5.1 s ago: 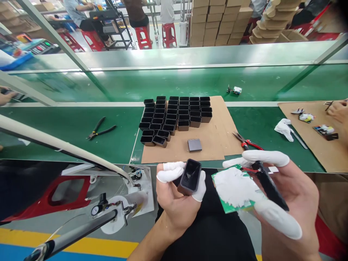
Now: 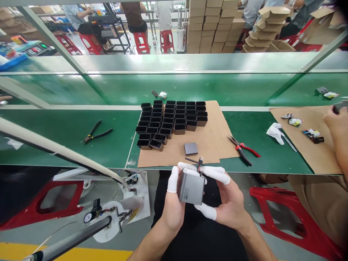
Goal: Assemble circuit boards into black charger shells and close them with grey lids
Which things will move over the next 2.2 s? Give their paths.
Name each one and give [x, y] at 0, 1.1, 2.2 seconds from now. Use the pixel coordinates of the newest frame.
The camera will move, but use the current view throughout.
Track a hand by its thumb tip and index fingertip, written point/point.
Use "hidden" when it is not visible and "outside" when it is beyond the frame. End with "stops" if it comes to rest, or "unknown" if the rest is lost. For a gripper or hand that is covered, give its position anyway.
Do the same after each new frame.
black charger shell: [191, 188] [196, 174] [175, 158]
green circuit board with wired grey lid: [196, 167] hidden [180, 154]
left hand: [176, 164]/[195, 172] [194, 175]/[191, 163] [171, 166]/[172, 150]
right hand: [197, 202]/[206, 173] [205, 178]/[203, 167] [175, 163]/[184, 144]

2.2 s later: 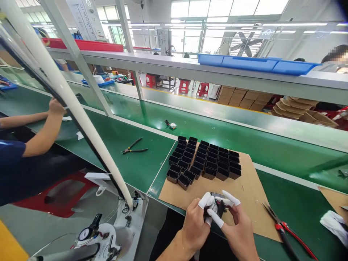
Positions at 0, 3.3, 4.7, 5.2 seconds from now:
black charger shell: [212, 208] [228, 215] [234, 247] [237, 253]
green circuit board with wired grey lid: [217, 206] [233, 215] [284, 252] outside
left hand: [204, 215]/[212, 198] [242, 230]/[239, 204] outside/[233, 230] outside/[237, 235]
right hand: [212, 215]/[222, 194] [242, 222]/[230, 205] outside/[284, 230] outside/[271, 247]

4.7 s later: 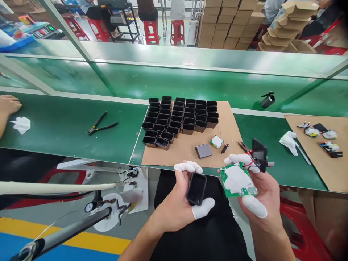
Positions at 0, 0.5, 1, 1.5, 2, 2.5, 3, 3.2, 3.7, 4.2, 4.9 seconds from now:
black charger shell: [196, 188] [200, 192] [195, 192] [196, 192] [195, 190] [195, 189] [199, 187] [198, 187] [199, 192] [210, 174] [207, 176]
green circuit board with wired grey lid: [238, 180] [219, 202] [209, 200] [207, 199] [206, 195] [204, 191] [203, 186] [198, 184] [204, 171] hidden hidden
left hand: [211, 203]/[196, 175] [212, 203]/[197, 179] [214, 206]/[198, 179] [219, 208]/[198, 181] [216, 204]/[197, 179] [209, 200]/[198, 176] [214, 201]/[197, 164] [215, 192]/[203, 170] [198, 169]/[195, 172] [205, 184]/[196, 165] [207, 187]/[192, 169]
right hand: [245, 195]/[242, 161] [214, 231]/[224, 182] [206, 216]/[215, 187] [203, 217]/[211, 187] [203, 211]/[211, 186] [200, 210]/[207, 185] [196, 202]/[205, 176] [206, 198]/[210, 172] [209, 196]/[209, 180] [218, 184]/[217, 159] [217, 179]/[211, 160]

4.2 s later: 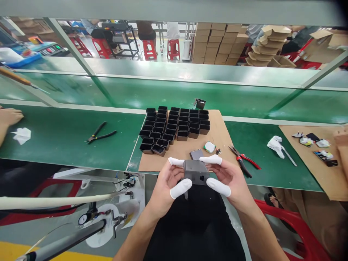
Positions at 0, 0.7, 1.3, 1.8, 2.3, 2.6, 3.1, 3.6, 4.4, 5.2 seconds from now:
black charger shell: [196, 173] [194, 175] [201, 180] [199, 188] [201, 184] [202, 182] [202, 182] [201, 184] [208, 185] [192, 176]
left hand: [191, 181]/[185, 166] [192, 183]/[181, 170] [202, 189]/[190, 179] [199, 203]/[181, 177] [208, 202]/[187, 176] [208, 196]/[186, 174] [208, 196]/[188, 177] [200, 192]/[192, 176] [208, 196]/[202, 183] [188, 175]/[191, 171]
right hand: [203, 181]/[202, 160] [202, 177]/[198, 162] [206, 168]/[201, 166] [206, 175]/[199, 172] [206, 175]/[202, 169] [206, 174]/[204, 168] [206, 175]/[206, 171] [202, 172]/[203, 171] [212, 168]/[207, 184] [226, 163]/[209, 165]

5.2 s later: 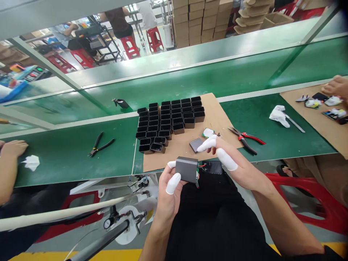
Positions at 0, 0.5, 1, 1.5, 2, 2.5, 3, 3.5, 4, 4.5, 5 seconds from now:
black charger shell: [186, 170] [180, 170] [182, 173] [189, 170] [197, 171] [197, 161] [190, 159] [188, 164] [193, 166] [197, 166] [199, 170]
green circuit board with wired grey lid: [202, 169] [193, 166] [195, 168] [200, 166] [203, 165] [201, 157] [195, 155] [195, 161] [199, 161] [203, 163] [206, 166]
red-handled pliers: [243, 136] [243, 136] [243, 136] [243, 136] [243, 136] [245, 134] [240, 156] [222, 164] [224, 163] [226, 160] [229, 164]
left hand: [181, 170]/[185, 164] [181, 174]/[178, 164] [191, 173]/[183, 168] [199, 170]/[191, 166] [198, 175]/[198, 160] [205, 164]/[198, 152] [192, 163]/[192, 150] [182, 166]/[189, 152] [182, 170]/[193, 161] [184, 170]/[194, 164] [188, 175]/[195, 170]
right hand: [216, 149]/[201, 155] [194, 172]/[196, 172] [199, 176]/[200, 179] [204, 179]/[211, 182] [210, 174]/[212, 177] [245, 139]/[248, 143] [246, 163]/[243, 165] [230, 171]/[232, 173] [228, 171]/[225, 163] [230, 166]/[227, 162] [236, 167]/[233, 166]

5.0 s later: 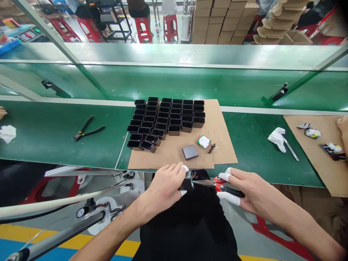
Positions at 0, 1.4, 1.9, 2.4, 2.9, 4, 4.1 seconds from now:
black charger shell: [185, 183] [173, 170] [175, 153] stops
green circuit board with wired grey lid: [194, 181] [215, 163] [208, 147] [209, 149] [209, 152] [225, 139] [225, 135]
red-handled pliers: [219, 184] [246, 176] [219, 172] [216, 173] [257, 167] [256, 144] [256, 144]
left hand: [172, 185]/[181, 183] [179, 172]/[172, 164] [206, 183]/[202, 180] [218, 176]/[217, 185] [205, 164]/[207, 163] [198, 133]/[193, 131] [181, 130]/[180, 127]
right hand: [225, 189]/[222, 187] [250, 181]/[246, 178] [222, 173]/[217, 177] [215, 180]/[219, 187] [256, 174]/[262, 187] [220, 143]/[226, 130] [219, 139]/[226, 125]

